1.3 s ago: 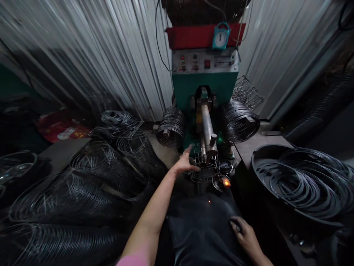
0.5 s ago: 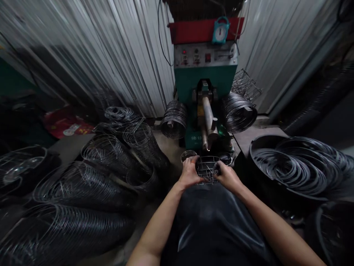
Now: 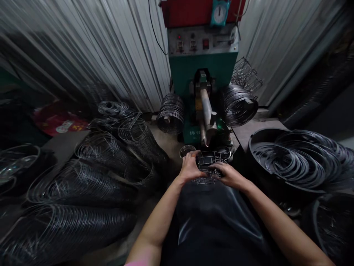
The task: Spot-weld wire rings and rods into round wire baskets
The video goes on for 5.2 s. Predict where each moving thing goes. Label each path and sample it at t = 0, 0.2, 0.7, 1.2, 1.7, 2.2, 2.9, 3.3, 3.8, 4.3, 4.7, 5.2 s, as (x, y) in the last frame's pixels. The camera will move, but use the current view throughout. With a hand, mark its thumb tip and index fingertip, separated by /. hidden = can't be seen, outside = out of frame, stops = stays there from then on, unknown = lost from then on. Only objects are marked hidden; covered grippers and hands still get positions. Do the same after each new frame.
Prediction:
round wire basket: (209, 167) (208, 164) (205, 157) (204, 153) (203, 149) (203, 156) (204, 165) (208, 163) (209, 167) (209, 161) (205, 158) (203, 153)
small metal hand tool: (216, 171) (216, 169) (212, 158) (215, 152) (226, 176) (232, 176) (239, 188) (224, 173) (217, 173) (214, 167) (212, 158) (213, 152)
left hand: (207, 175)/(201, 152) (207, 172)/(200, 149) (205, 163)/(199, 143) (205, 156)/(197, 139) (204, 150)/(194, 134) unknown
right hand: (213, 174)/(207, 169) (213, 171)/(207, 168) (213, 161)/(204, 159) (212, 154)/(211, 149) (223, 170)/(224, 170) (232, 172)/(233, 172) (233, 185)/(231, 184) (222, 176)/(218, 173) (213, 173)/(207, 170) (213, 169)/(206, 166) (212, 160)/(205, 159) (212, 154)/(207, 150)

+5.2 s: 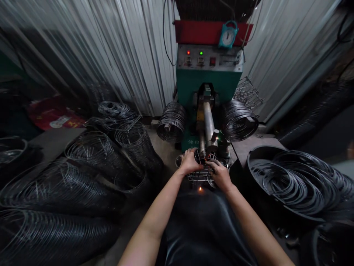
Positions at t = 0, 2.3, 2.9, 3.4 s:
round wire basket: (201, 167) (200, 179) (126, 183) hidden
round wire grid basket: hidden (206, 160) (194, 187) (195, 191)
small metal hand tool: (211, 167) hidden (213, 177) (216, 186)
left hand: (203, 167)/(198, 149) (186, 178)/(190, 177) (119, 180)/(121, 177) (137, 183)/(136, 181)
right hand: (210, 169)/(205, 164) (210, 152)/(211, 153) (205, 180)/(206, 180) (208, 190)/(207, 189)

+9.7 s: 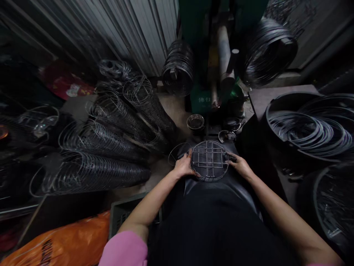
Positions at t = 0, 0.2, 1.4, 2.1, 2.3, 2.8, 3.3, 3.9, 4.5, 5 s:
thin wire ring: (182, 157) (182, 157) (182, 157) (182, 157) (182, 157) (181, 129) (213, 142) (212, 159) stops
small metal hand tool: (232, 158) (233, 158) (236, 160) (235, 163) (239, 159) (244, 146) (239, 151) (233, 159) (233, 159) (235, 161)
left hand: (200, 178)/(191, 148) (199, 179)/(192, 148) (196, 157)/(197, 149) (201, 178)/(194, 149) (198, 174)/(190, 147) (168, 127)/(169, 125) (194, 141)/(195, 137) (197, 153)/(197, 146) (197, 152)/(198, 146) (200, 160)/(196, 147)
right hand: (226, 161)/(225, 152) (226, 161)/(224, 153) (230, 159)/(227, 152) (228, 164)/(227, 155) (233, 157)/(232, 151) (236, 144)/(231, 140) (230, 149)/(224, 146) (230, 158)/(227, 150) (229, 158)/(226, 152) (229, 161)/(227, 153)

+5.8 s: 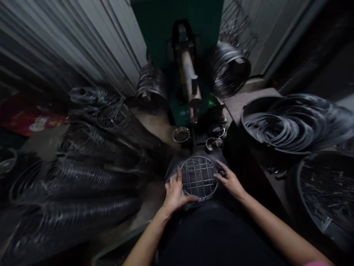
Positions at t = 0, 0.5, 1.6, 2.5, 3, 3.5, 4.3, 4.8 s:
round wire grid basket: (199, 178) (199, 181) (209, 174) (207, 188) (212, 177) (206, 181) (204, 182) (200, 210)
small metal hand tool: (222, 172) (220, 174) (221, 174) (224, 174) (223, 175) (226, 158) (233, 164) (241, 165)
left hand: (197, 198)/(178, 168) (197, 177)/(199, 138) (238, 159)/(228, 132) (246, 156)/(239, 125) (241, 158)/(233, 134) (204, 156)/(198, 146) (208, 159)/(202, 162) (193, 186)/(195, 172)
right hand: (214, 175)/(213, 163) (213, 180)/(212, 167) (213, 180)/(212, 168) (219, 178)/(215, 168) (215, 180)/(214, 170) (223, 159)/(223, 154) (231, 159)/(231, 156) (233, 166)/(232, 162)

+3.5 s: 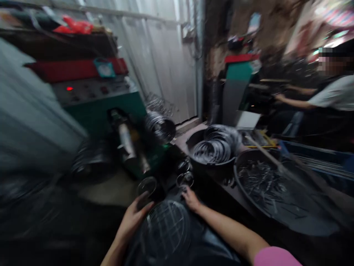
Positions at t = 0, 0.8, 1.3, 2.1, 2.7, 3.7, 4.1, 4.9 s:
round wire grid basket: (165, 229) (162, 232) outside outside (142, 203) (139, 193) (136, 190) (136, 182)
small metal hand tool: (183, 190) (191, 193) (194, 191) (206, 213) (164, 191) (155, 188) (152, 186) (151, 175)
left hand: (153, 202)/(150, 193) (164, 201)/(162, 208) (146, 245)/(150, 225) outside/(132, 243) (149, 208)/(141, 191) (148, 199)/(140, 183) (146, 197)/(139, 180) (144, 181)/(135, 172)
right hand: (181, 193)/(180, 188) (188, 189)/(188, 185) (189, 195)/(187, 191) (206, 217)/(200, 211) (164, 204)/(161, 194) (149, 195)/(148, 195) (146, 191)/(146, 193) (148, 177)/(144, 179)

